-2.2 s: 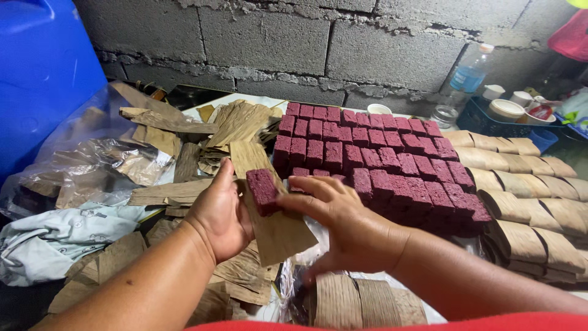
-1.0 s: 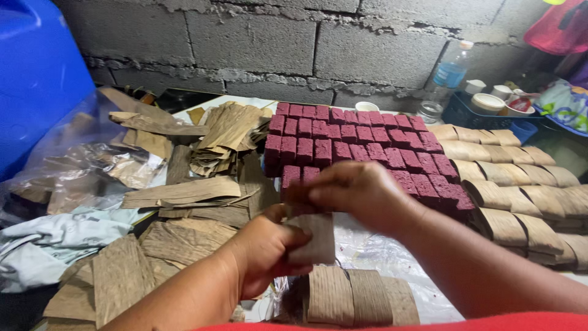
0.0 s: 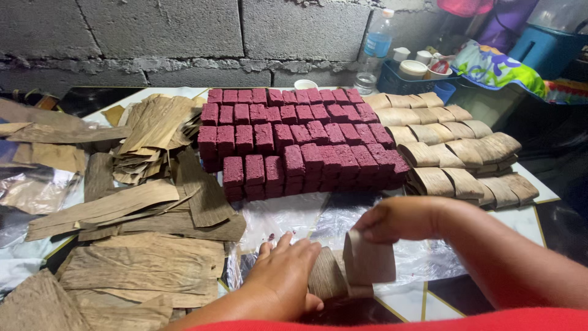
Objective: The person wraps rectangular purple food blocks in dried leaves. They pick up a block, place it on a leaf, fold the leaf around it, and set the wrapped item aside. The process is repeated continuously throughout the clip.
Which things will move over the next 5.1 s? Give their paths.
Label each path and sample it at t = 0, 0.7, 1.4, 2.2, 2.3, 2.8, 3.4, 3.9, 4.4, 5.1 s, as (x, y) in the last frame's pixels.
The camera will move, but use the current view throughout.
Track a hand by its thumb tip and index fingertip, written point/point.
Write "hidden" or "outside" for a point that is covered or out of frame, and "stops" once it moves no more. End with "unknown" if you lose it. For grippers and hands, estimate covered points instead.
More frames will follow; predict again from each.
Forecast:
dried leaf wrapper: (370, 257) (357, 269) (357, 263) stops
dried leaf wrapper: (152, 257) (152, 257) (161, 260) (162, 253) (161, 254) (240, 205) (245, 218) (244, 218) (244, 214) (251, 213)
purple food block: (294, 158) (294, 158) (294, 158) (294, 158) (294, 158) (294, 158) (294, 158) (292, 155) (294, 157) (245, 190)
left hand: (318, 308)/(313, 242) (311, 286)/(304, 241) (152, 265)/(159, 245) (151, 262)/(157, 252) (153, 264)/(159, 255) (247, 211)/(249, 213) (236, 197)/(242, 195) (239, 208)/(245, 203) (233, 203)/(244, 205) (198, 155)/(255, 171)
right hand: (367, 239)/(355, 237) (341, 249)/(337, 244) (311, 224)/(309, 215) (299, 227)/(296, 219) (300, 227)/(297, 220) (260, 203)/(246, 203) (267, 205)/(272, 184) (296, 185)/(288, 137) (298, 180)/(287, 139) (251, 227)/(222, 148)

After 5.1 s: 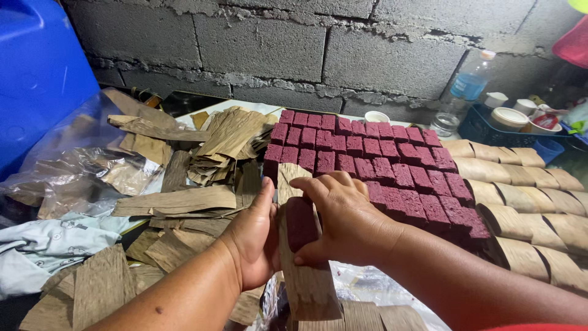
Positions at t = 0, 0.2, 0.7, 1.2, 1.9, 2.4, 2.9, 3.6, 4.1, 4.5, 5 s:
dried leaf wrapper: (306, 253) (295, 245) (283, 208) (315, 231) (365, 279) (390, 313) (374, 326) stops
purple food block: (301, 222) (289, 215) (286, 219) (311, 221) hidden hidden hidden hidden hidden hidden hidden
dried leaf wrapper: (179, 250) (179, 250) (179, 250) (179, 250) (179, 250) (179, 250) (179, 250) (222, 263) (308, 214) (296, 232) (266, 234)
left hand: (265, 180)/(315, 206) (242, 169)/(306, 197) (252, 180)/(316, 211) (311, 242)/(317, 220) (351, 243)/(379, 260) (320, 258)/(321, 256) (252, 276)/(256, 261) (255, 250)/(257, 252) (296, 198)/(298, 203) (291, 223)/(297, 220) (263, 228)/(269, 224)
right hand: (302, 265)/(289, 178) (304, 282)/(295, 170) (302, 246)/(301, 230) (322, 216)/(335, 166) (362, 323)/(356, 262) (392, 297)/(385, 283) (366, 304)/(363, 292) (343, 245)/(343, 234) (322, 224)/(320, 214) (356, 204)/(382, 181) (344, 205)/(375, 169)

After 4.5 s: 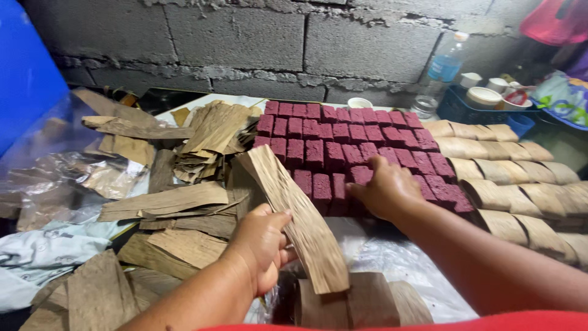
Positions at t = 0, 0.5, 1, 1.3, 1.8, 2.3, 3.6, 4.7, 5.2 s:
dried leaf wrapper: (296, 218) (263, 221) (262, 221) (277, 217) (283, 216) (270, 203) (319, 260) (329, 304) (329, 304)
purple food block: (361, 177) (355, 176) (359, 175) (302, 178) (282, 198) (280, 203) hidden hidden hidden
dried leaf wrapper: (188, 246) (188, 246) (188, 246) (188, 246) (188, 246) (188, 246) (188, 246) (212, 252) (320, 236)
left hand: (289, 211)/(295, 207) (261, 218)/(267, 214) (258, 217)/(265, 213) (252, 193)/(281, 200) (236, 164)/(289, 186) (252, 173)/(302, 193) (286, 236)/(298, 255) (224, 266)/(230, 264) (304, 221)/(306, 209)
right hand: (349, 189)/(373, 165) (337, 190)/(365, 154) (348, 169)/(387, 139) (302, 188)/(338, 139) (289, 246)/(317, 153) (304, 224)/(306, 208) (326, 263)/(315, 239) (327, 259)/(321, 246) (325, 216)/(316, 205)

